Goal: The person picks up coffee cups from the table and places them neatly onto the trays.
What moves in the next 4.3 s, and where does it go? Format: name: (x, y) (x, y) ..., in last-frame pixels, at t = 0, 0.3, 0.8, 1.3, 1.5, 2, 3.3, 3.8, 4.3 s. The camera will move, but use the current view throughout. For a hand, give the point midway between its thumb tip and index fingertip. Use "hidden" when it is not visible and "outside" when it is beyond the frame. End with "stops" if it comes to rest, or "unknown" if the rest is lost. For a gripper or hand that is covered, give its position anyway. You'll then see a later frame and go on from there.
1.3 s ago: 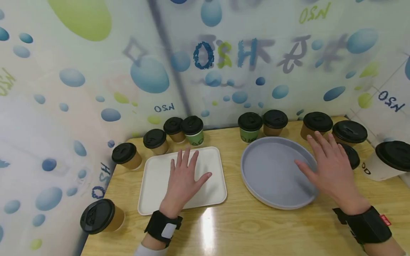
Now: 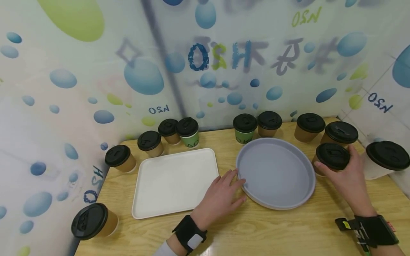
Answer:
brown paper cup with black lid: (331, 159) (330, 159) (333, 152) (300, 142) (294, 143) (287, 146) (278, 142) stops
left hand: (242, 190) (241, 191) (241, 192) (240, 192) (240, 192) (240, 192) (241, 193) (244, 196) (248, 200)
right hand: (332, 153) (329, 153) (333, 148) (301, 138) (293, 139) (289, 141) outside (398, 153) (393, 154)

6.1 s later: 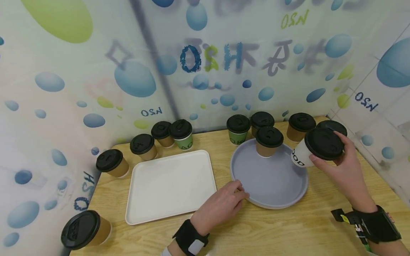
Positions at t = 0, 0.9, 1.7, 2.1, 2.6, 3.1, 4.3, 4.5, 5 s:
white lettered cup with black lid: (318, 147) (293, 158) (281, 153) stops
left hand: (243, 200) (242, 199) (237, 186) (232, 183) (233, 187) (239, 196) (244, 200) stops
right hand: (321, 145) (295, 152) (312, 150) (326, 148) (330, 146) (332, 144) (335, 132) (332, 131) (329, 129)

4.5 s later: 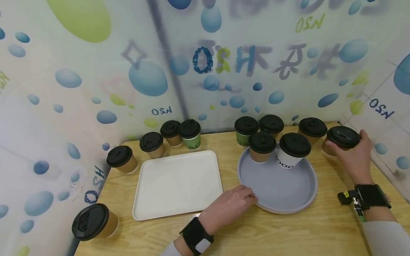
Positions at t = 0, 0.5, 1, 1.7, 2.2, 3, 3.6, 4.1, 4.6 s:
brown paper cup with black lid: (340, 141) (339, 140) (346, 144) (343, 159) (325, 171) (308, 179) (307, 179) (298, 155) (298, 155)
left hand: (250, 202) (250, 202) (250, 202) (250, 202) (250, 201) (250, 202) (250, 202) (250, 195) (242, 179)
right hand: (344, 136) (341, 135) (350, 139) (346, 154) (326, 166) (307, 174) (306, 176) (322, 171) (334, 161)

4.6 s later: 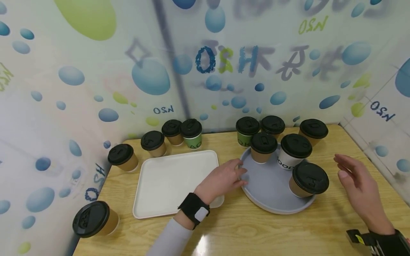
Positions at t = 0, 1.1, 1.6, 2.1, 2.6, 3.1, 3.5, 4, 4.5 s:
brown paper cup with black lid: (312, 132) (312, 132) (312, 132) (311, 132) (310, 132) (317, 130) (334, 131) (345, 135) (332, 157)
left hand: (243, 179) (248, 203) (256, 209) stops
right hand: (335, 163) (336, 145) (324, 129) (313, 124) (309, 124) (317, 122) (336, 123) (348, 128) (335, 151)

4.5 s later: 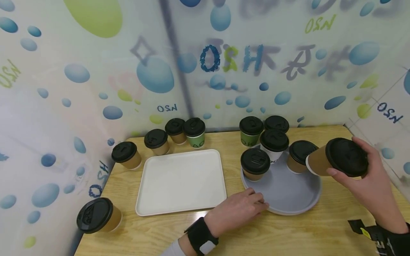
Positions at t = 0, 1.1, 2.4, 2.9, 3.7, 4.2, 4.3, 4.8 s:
brown paper cup with black lid: (339, 158) (312, 180) (268, 147) stops
left hand: (260, 211) (261, 211) (243, 194) (242, 194) (239, 187) (248, 203) (249, 208) (240, 186)
right hand: (341, 152) (307, 177) (334, 161) (332, 165) (331, 165) (329, 156) stops

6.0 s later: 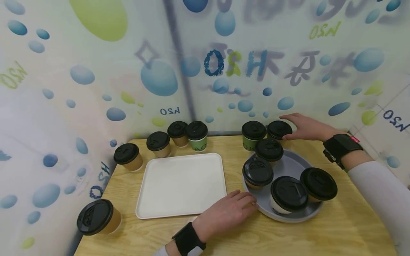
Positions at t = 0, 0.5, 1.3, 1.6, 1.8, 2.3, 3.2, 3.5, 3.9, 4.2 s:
brown paper cup with black lid: (279, 132) (276, 132) (307, 138) (305, 151) (303, 156) (299, 159) stops
right hand: (278, 128) (269, 132) (302, 135) (299, 147) (295, 153) (292, 155) (318, 151) (320, 167) (318, 173) (318, 176)

